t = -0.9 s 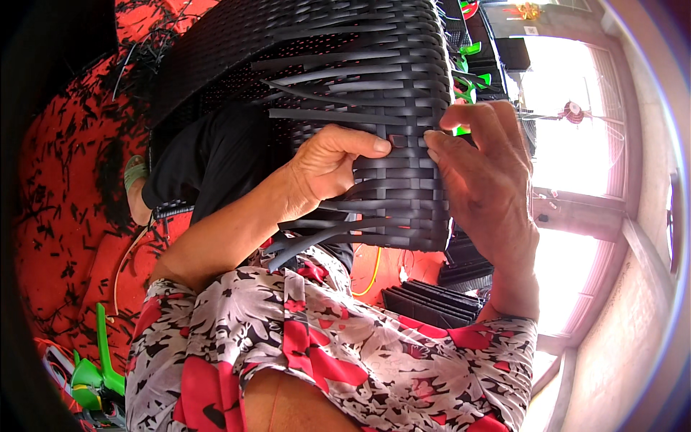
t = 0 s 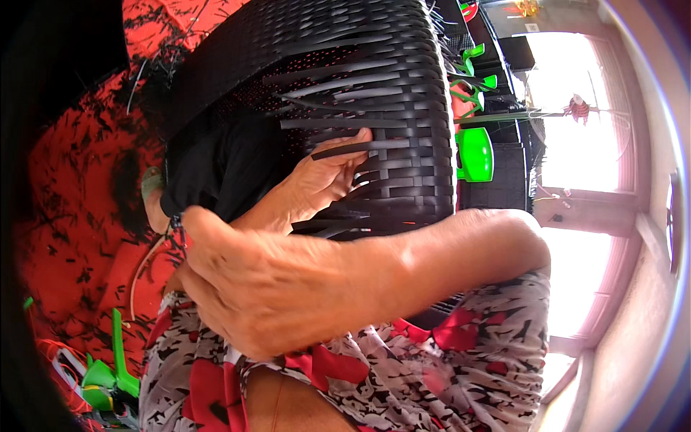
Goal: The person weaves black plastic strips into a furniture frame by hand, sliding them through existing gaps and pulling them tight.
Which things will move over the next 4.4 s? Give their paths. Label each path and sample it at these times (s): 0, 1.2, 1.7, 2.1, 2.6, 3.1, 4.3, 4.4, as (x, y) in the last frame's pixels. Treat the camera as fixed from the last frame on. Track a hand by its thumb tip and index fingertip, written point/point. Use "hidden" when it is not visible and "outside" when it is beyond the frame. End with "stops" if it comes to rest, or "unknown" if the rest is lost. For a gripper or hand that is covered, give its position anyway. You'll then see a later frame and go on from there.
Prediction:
black woven furniture frame: (335, 108) (380, 102) (377, 103) (160, 97) (96, 116) (97, 116) (102, 128) (103, 128)
left hand: (357, 144)/(372, 130) (440, 271)/(432, 115) (267, 208)/(177, 57) unknown
right hand: (263, 266)/(233, 267) (461, 164)/(436, 128) (419, 187)/(386, 131) (234, 267)/(214, 216) (234, 294)/(227, 282) (237, 288)/(225, 278) (236, 267)/(221, 252) (235, 263)/(220, 246)

